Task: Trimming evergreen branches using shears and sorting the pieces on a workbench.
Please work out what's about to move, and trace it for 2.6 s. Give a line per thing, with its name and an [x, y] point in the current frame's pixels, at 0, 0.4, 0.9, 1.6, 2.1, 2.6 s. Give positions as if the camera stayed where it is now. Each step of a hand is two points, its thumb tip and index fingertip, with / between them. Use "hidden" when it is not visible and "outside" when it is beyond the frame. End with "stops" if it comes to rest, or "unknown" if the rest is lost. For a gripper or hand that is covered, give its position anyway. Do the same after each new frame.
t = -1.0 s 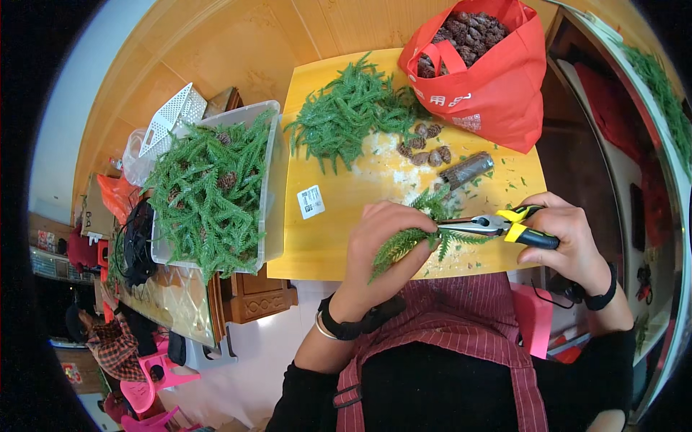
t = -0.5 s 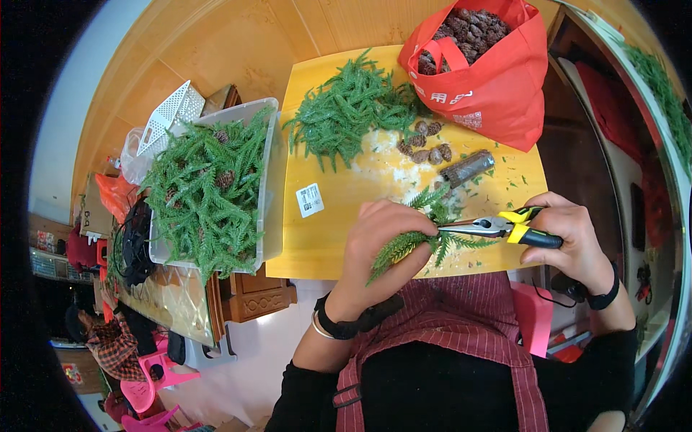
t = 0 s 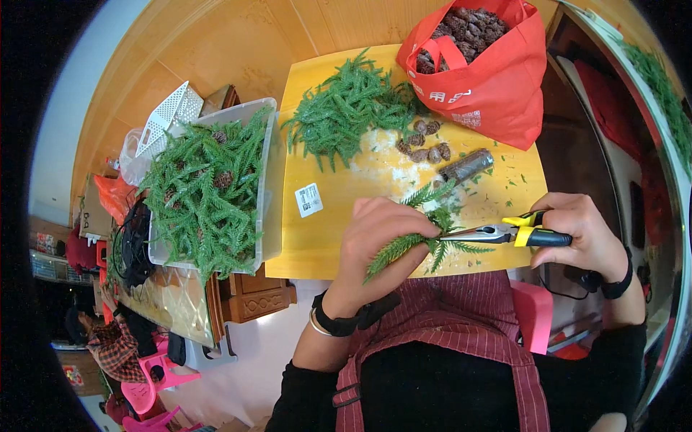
yellow and black needle-nose pliers: [508, 234] [516, 241] [524, 254] [508, 218] [503, 228] [501, 230]
green evergreen sprig: [428, 237] [432, 241] [444, 256] [420, 232] stops
left hand: [421, 245]/[426, 232] [418, 247]/[431, 236] [427, 256]/[444, 251] [423, 239]/[421, 223] [425, 241]/[423, 226] [431, 241]/[430, 228]
right hand: [533, 273]/[554, 240] [547, 270]/[555, 251] [561, 255]/[561, 268] [529, 271]/[546, 238] [518, 272]/[539, 237] [514, 271]/[540, 241]

